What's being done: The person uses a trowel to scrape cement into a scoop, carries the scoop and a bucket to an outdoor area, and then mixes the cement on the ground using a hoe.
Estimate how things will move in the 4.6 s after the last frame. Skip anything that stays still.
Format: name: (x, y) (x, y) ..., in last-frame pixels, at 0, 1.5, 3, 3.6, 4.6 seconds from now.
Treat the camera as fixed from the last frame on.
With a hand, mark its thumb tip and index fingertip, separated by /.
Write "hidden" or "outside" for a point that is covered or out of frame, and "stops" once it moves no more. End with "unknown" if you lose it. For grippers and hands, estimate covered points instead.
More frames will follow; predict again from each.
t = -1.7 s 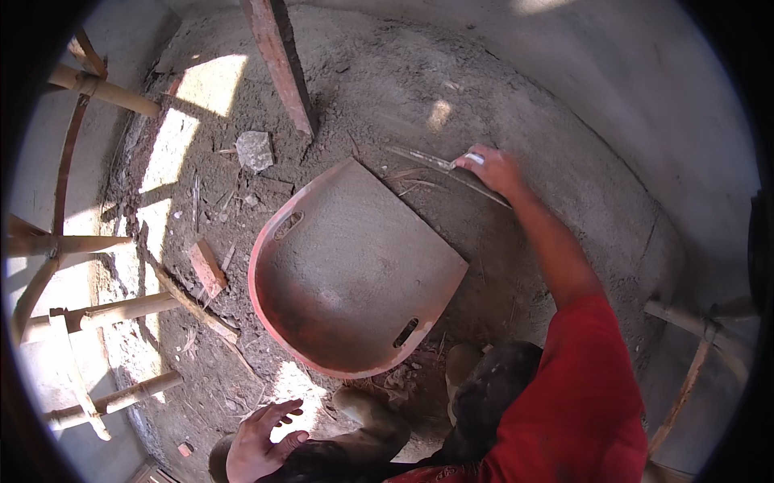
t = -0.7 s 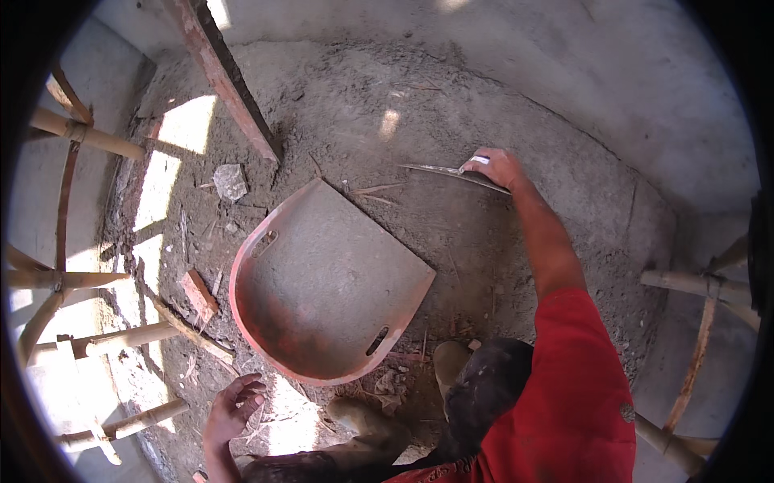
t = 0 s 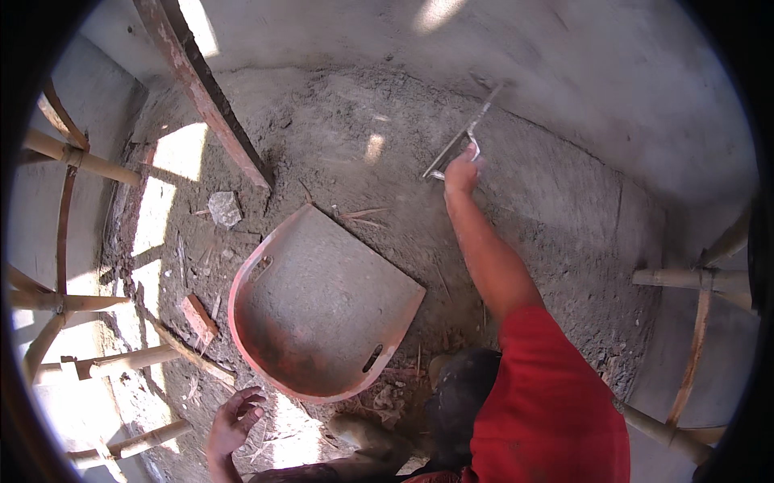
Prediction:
rectangular metal trowel: (464, 132) (428, 204) (406, 189) (346, 165) (394, 141)
red plastic scoop: (322, 304) (368, 271) (364, 283) (358, 286) (368, 282)
left hand: (263, 411)/(256, 390) (333, 336)/(331, 328) (349, 361)/(339, 349) stops
right hand: (463, 140)/(464, 152) (431, 227)/(440, 209) (410, 186)/(425, 173) (332, 143)/(350, 135) (389, 124)/(406, 118)

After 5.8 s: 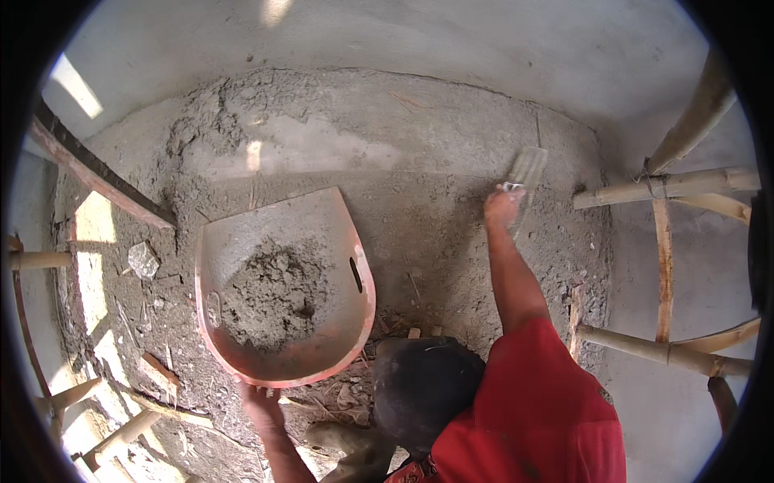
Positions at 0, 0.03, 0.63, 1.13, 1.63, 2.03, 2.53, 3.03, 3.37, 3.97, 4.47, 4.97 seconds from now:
rectangular metal trowel: (522, 188) (547, 196) (539, 169) (556, 203) (557, 185) (561, 191) (555, 177) (548, 163) (543, 154) (519, 145) (510, 133) (463, 143)
left hand: (226, 379)/(235, 372) (212, 382)/(220, 376) (89, 224)/(76, 201) (453, 61)/(489, 34) outside outside outside outside outside (393, 431)/(383, 411) (357, 408)/(358, 394) (358, 405)/(355, 386)
right hand: (500, 189)/(514, 191) (513, 193)/(527, 196) (512, 169)/(519, 173) (536, 205)/(544, 207) (534, 161)/(541, 165) (549, 146)/(550, 151) (570, 150)/(566, 154) (559, 153)/(558, 156) (532, 142)/(533, 147) (505, 149)/(506, 157) (493, 131)/(492, 141) (472, 146)/(476, 149)

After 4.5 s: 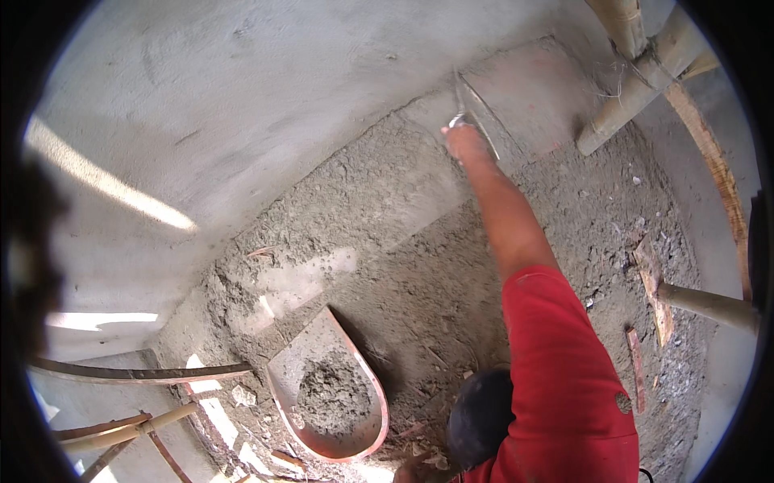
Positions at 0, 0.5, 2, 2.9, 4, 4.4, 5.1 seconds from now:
rectangular metal trowel: (472, 118) (431, 171) (462, 96) (365, 211) (346, 250) (295, 272) (314, 247)
left hand: (425, 460)/(426, 447) (420, 459)/(417, 443) outside outside/(368, 481) (386, 477)/(378, 455) (371, 394)/(364, 378) outside
right hand: (452, 134)/(463, 140) (440, 168)/(449, 165) (448, 121)/(459, 115) (355, 234)/(366, 234) (336, 254)/(362, 249) (295, 281)/(307, 241) (285, 243)/(304, 224)

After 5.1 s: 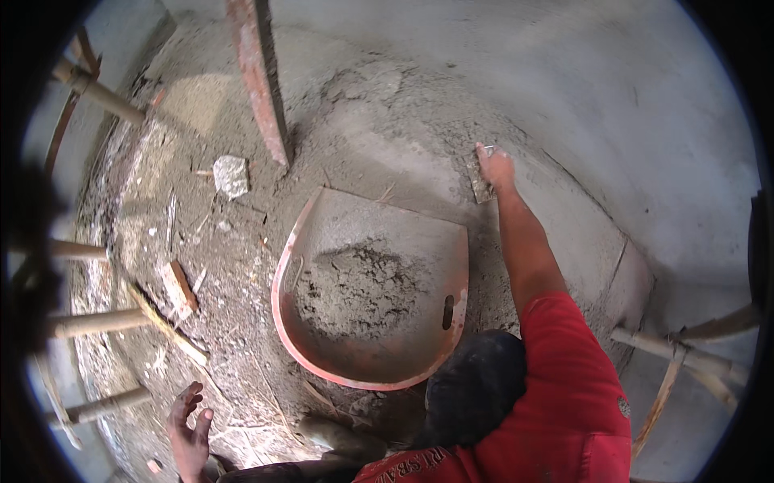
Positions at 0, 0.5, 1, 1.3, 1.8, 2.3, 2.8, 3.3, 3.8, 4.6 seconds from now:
rectangular metal trowel: (480, 175) (499, 215) (514, 188) (503, 174) (464, 152) (466, 209) (496, 241) (430, 146) (437, 215) (386, 131)
left hand: (211, 410)/(195, 388) (271, 411)/(260, 378) (273, 431)/(265, 400) (271, 410)/(263, 379) (280, 391)/(274, 362) (283, 379)/(277, 352) (318, 326)/(312, 324) (248, 348)/(241, 345) (220, 364)/(214, 353) (251, 428)/(230, 399)
right hand: (478, 147)/(493, 155) (476, 232)/(491, 218) (522, 187)/(534, 190) (502, 168)/(515, 169) (462, 128)/(474, 131) (466, 237)/(481, 224) (503, 241)/(510, 247) (422, 116)/(440, 121) (447, 236)/(467, 224) (376, 106)/(386, 111)

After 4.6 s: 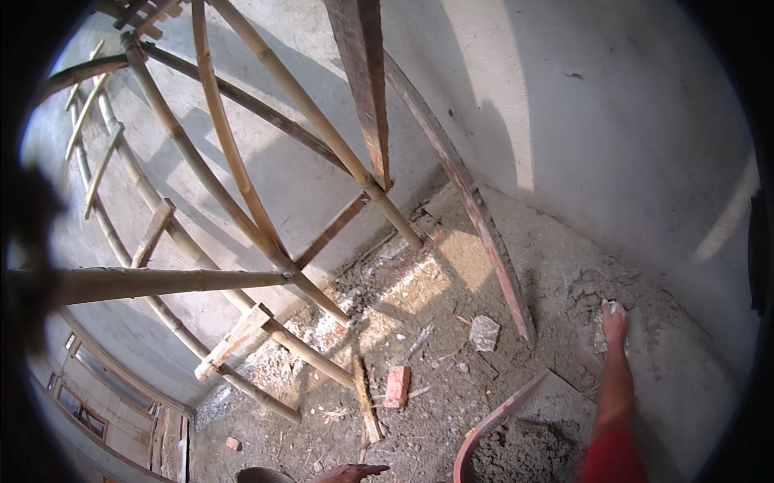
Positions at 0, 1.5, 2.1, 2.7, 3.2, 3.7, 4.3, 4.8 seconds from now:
rectangular metal trowel: (603, 326) (660, 321) (671, 374) (637, 386) (634, 309) (650, 359) (586, 370) (551, 312)
left hand: outside/(382, 467) outside/(416, 468) outside/(429, 471) outside/(425, 474) outside/(408, 480) outside/(424, 472) outside/(496, 447) (491, 477)/(489, 442)
right hand: (600, 302)/(607, 307) (665, 315)/(680, 306) (672, 391)/(681, 393) (645, 393)/(657, 386) (633, 291)/(648, 289) (633, 378)/(645, 359) (589, 365)/(606, 356) (546, 290)/(560, 292)

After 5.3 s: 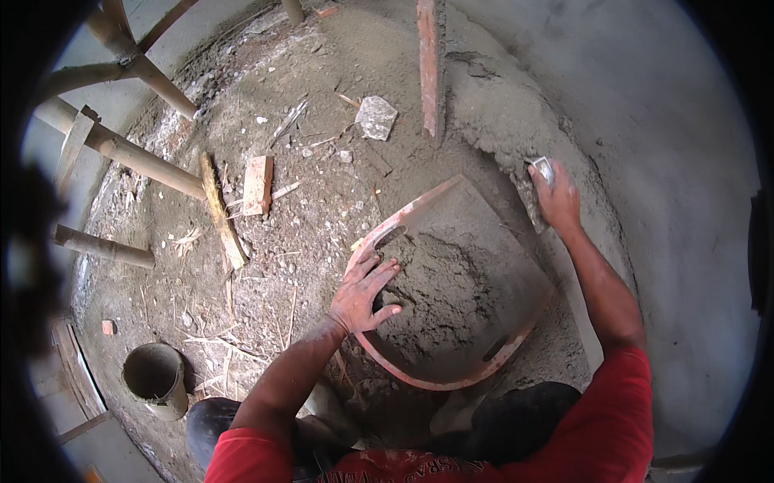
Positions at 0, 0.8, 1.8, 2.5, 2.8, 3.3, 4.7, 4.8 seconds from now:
rectangular metal trowel: (526, 187) (535, 207) (546, 179) (528, 234) (544, 161) (522, 129) (466, 78) (467, 77)
left hand: (399, 307)/(394, 265) (361, 252)/(362, 248) (360, 247)/(358, 247) (360, 251)/(360, 249) (361, 253)/(359, 256) (356, 254)/(350, 255) (384, 209)/(326, 180) (389, 207)/(331, 177)
right hand: (533, 169)/(547, 166) (542, 205)/(555, 204) (553, 163)/(561, 164) (561, 244)/(554, 236) (547, 150)/(558, 153) (526, 110)/(535, 117) (469, 48)/(478, 60) (480, 49)/(485, 61)

